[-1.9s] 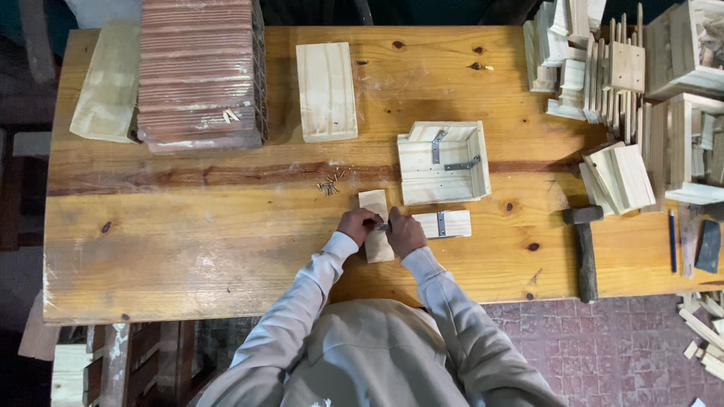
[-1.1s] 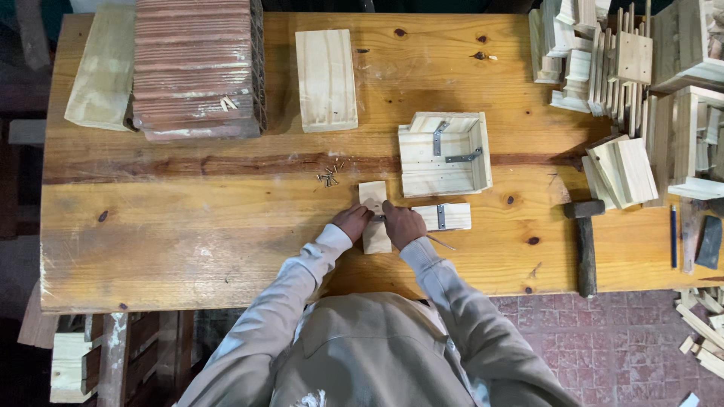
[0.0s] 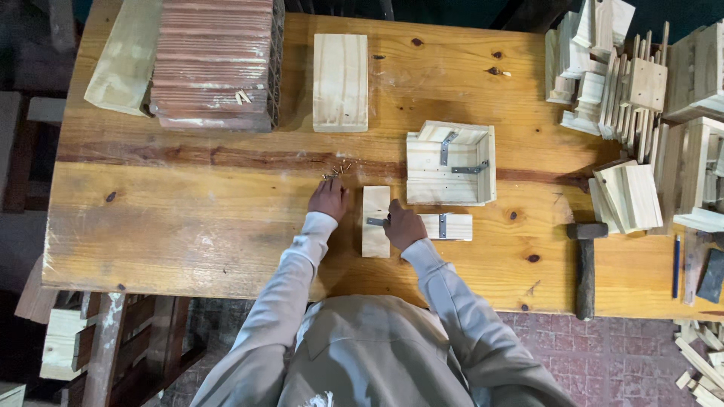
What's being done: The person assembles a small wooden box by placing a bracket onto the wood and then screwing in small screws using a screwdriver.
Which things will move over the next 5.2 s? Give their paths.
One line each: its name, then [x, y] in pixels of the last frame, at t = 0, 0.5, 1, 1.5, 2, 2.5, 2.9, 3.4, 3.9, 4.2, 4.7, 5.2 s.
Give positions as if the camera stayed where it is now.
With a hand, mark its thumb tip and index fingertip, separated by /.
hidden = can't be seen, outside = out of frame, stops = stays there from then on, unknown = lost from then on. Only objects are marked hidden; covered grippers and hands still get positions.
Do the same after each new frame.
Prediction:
metal corner bracket: [377, 222] [380, 221] [399, 219] [446, 224] [441, 220] [428, 209] [417, 200] [371, 156] [367, 152] [369, 145] stops
metal corner bracket: [442, 225] [442, 225] [442, 225] [442, 225] [442, 225] [438, 210] [434, 198] [382, 144] [376, 137] [380, 133] stops
black and yellow screwdriver: hidden [394, 218] [423, 220] [476, 239] [479, 235] [486, 234] stops
left hand: [348, 192]/[340, 188] [367, 216]/[366, 205] [389, 223]/[387, 219] [434, 231]/[426, 230] [443, 226]/[427, 235] [432, 236]/[421, 236] [416, 203]/[414, 199] [369, 166]/[367, 154] [371, 163]/[365, 145] [370, 174]/[364, 162] [392, 239]/[372, 206] [376, 231]/[363, 213]
right hand: [386, 221]/[393, 215] [393, 220]/[395, 218] [415, 218]/[416, 212] [492, 213]/[493, 214] [489, 226]/[504, 217] [438, 215]/[436, 209] [432, 195]/[429, 193] [388, 148]/[387, 147] [380, 138]/[380, 134] [387, 158]/[389, 159] [433, 239]/[434, 214] [426, 243]/[445, 220]

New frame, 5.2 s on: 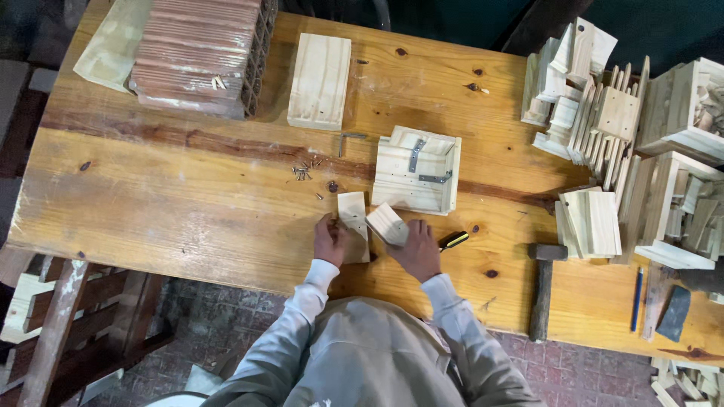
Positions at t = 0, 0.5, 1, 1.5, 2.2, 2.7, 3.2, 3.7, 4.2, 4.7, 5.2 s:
long pale wooden plank: [353, 227] [347, 219] [354, 217] [489, 171] [487, 177] stops
short pale wooden plank: [391, 227] [356, 220] [365, 218] [498, 172] [497, 178] stops
black and yellow screwdriver: [446, 245] [446, 245] [446, 245] [446, 245] [446, 245] [446, 245] [446, 245] [441, 246] [431, 225] [370, 220] [359, 219]
wooden plank with metal bracket: [451, 175] [451, 175] [451, 175] [451, 175] [455, 172] [456, 195] [396, 205] [383, 197] [371, 230] [370, 231] [359, 233]
left hand: [342, 232]/[330, 212] [340, 230]/[338, 218] [341, 229]/[344, 218] [391, 226]/[393, 228] [398, 218]/[398, 220] [416, 216]/[412, 208] [386, 199]/[384, 195] [373, 191]/[371, 182] [359, 226]/[363, 215] [363, 216]/[364, 210] [358, 216]/[368, 204]
right hand: [386, 248]/[408, 227] [342, 241]/[372, 229] [356, 252]/[381, 232] [477, 197]/[509, 190] [446, 167]/[462, 169] [457, 192]/[457, 196] [413, 228]/[411, 231] [458, 251]/[458, 235] [440, 229]/[444, 222] [379, 225]/[387, 219] [369, 220]/[377, 214]

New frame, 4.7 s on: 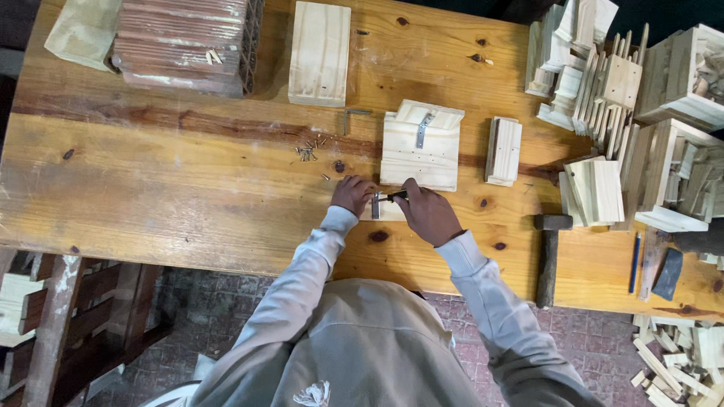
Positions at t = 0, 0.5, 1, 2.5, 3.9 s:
black and yellow screwdriver: [395, 196] [385, 195] [381, 196] [368, 192] [379, 190]
wooden plank with metal bracket: [382, 209] [378, 210] [377, 212] [366, 209] [373, 209]
left hand: [374, 195]/[374, 188] [374, 194]/[384, 181] [387, 203]/[392, 195] [379, 195]/[385, 193] [383, 201]/[379, 190]
right hand: [401, 201]/[408, 195] [390, 197]/[398, 191] [387, 198]/[392, 191] [390, 211]/[373, 198] [385, 199]/[390, 192]

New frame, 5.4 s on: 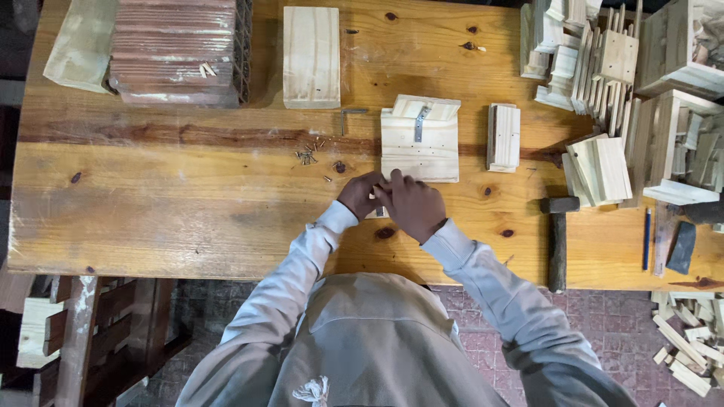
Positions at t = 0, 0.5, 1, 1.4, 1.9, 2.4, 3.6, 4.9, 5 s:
black and yellow screwdriver: [380, 194] [384, 204] [383, 207] [382, 210] [384, 208] [378, 206] [383, 205] stops
left hand: [386, 200]/[389, 189] [398, 214]/[390, 211] [394, 215]/[389, 213] [388, 219]/[389, 217] [390, 212]/[392, 210] [388, 215]/[393, 204] [392, 216]/[394, 210] [388, 218]/[389, 215] [390, 214]/[394, 211]
right hand: [382, 195]/[395, 186] [393, 200]/[403, 199] [392, 207]/[399, 205] [398, 222]/[394, 210] [388, 214]/[392, 194] [393, 217]/[389, 206] [393, 214]/[392, 203] [392, 220]/[393, 206] [394, 215]/[405, 203]

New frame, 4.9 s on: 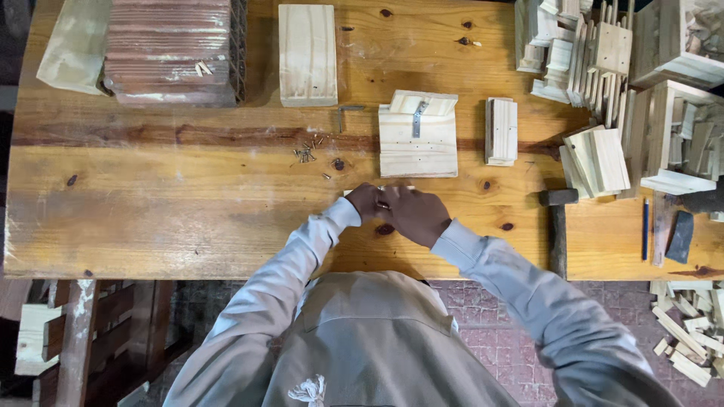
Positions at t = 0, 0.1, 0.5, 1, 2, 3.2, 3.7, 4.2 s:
black and yellow screwdriver: [384, 205] [384, 201] [379, 199] [382, 200] [384, 198] [384, 200] [388, 198] [441, 203]
left hand: [386, 213]/[387, 210] [388, 209]/[392, 206] [384, 212]/[388, 209] [394, 206]/[393, 191] [389, 207]/[387, 200] [399, 207]/[395, 191] [398, 212]/[400, 190] [378, 215]/[376, 203]
right hand: [390, 214]/[392, 200] [393, 209]/[403, 197] [402, 217]/[379, 198] [388, 204]/[400, 192] [384, 206]/[389, 195] [388, 205]/[397, 199] [388, 207]/[400, 202] [459, 212]/[458, 204]

